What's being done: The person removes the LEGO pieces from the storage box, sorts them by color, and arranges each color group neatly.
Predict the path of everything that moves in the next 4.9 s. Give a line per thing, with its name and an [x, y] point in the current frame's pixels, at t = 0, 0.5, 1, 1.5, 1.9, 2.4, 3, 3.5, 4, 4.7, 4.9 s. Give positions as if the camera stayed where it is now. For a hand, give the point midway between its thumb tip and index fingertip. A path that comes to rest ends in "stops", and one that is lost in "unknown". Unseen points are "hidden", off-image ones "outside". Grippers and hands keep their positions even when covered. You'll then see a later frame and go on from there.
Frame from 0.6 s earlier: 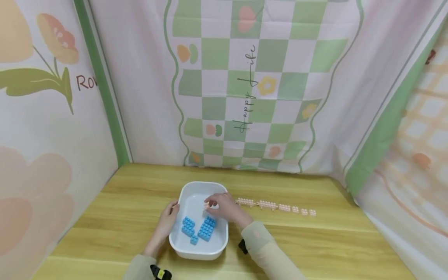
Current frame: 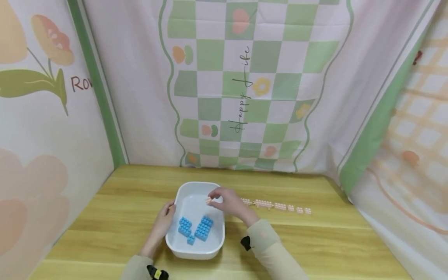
small pink LEGO brick: [209, 201] [221, 195] [235, 192] [254, 191] [273, 190] [294, 192] [312, 198] [318, 204] [315, 209] stops
right hand: [217, 201] [229, 196] [245, 193] [264, 191] [283, 190] [305, 191] [322, 197] [328, 206] [327, 210] [326, 213] [325, 213]

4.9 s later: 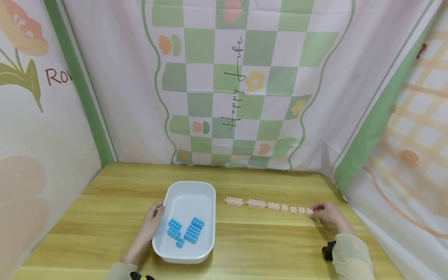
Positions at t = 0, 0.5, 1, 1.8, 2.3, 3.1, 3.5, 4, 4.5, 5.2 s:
right hand: [320, 213] [321, 208] [300, 186] [248, 182] [218, 194] [193, 209] [188, 214] [189, 224] [189, 220] [193, 224]

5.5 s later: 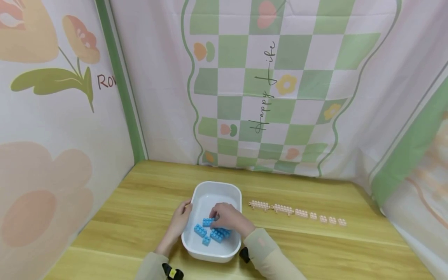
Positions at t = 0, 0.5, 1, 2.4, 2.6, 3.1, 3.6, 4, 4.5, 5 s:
blue 2x4 LEGO brick: [209, 222] [205, 215] [206, 207] [251, 198] [256, 203] [261, 210] [261, 217] [259, 219] stops
right hand: [219, 223] [215, 216] [216, 208] [262, 202] [267, 205] [273, 213] [274, 220] [271, 221] [271, 221] [268, 218]

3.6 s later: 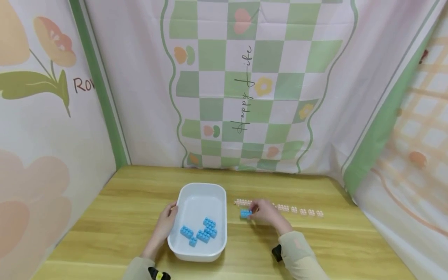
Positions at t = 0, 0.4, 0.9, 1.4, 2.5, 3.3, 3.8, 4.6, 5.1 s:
right hand: [258, 216] [256, 217] [255, 217] [253, 215] [208, 212] [195, 228] [195, 232] [198, 232] [198, 229]

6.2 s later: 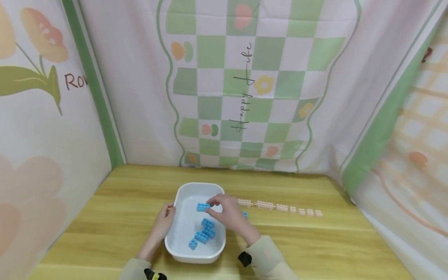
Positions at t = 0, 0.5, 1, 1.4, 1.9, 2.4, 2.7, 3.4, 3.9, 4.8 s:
blue 2x4 LEGO brick: [203, 207] [223, 202] [243, 204] [253, 207] [257, 212] [257, 217] stops
right hand: [215, 208] [234, 203] [254, 206] [264, 208] [269, 213] [269, 217] [269, 218] [269, 219] [270, 210] [242, 198]

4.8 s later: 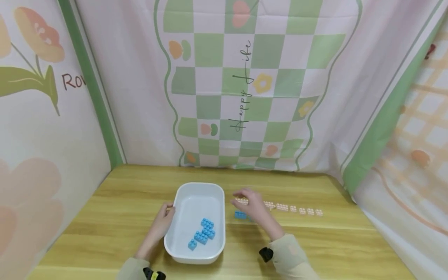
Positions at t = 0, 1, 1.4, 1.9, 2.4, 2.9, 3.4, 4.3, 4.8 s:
blue 2x4 LEGO brick: [201, 238] [201, 238] [201, 238] [200, 237] [199, 236] [199, 236] [198, 235] [195, 223] [203, 214]
right hand: [241, 199] [211, 223] [210, 232] [209, 236] [210, 238] [211, 239] [210, 237] [206, 223] [214, 213]

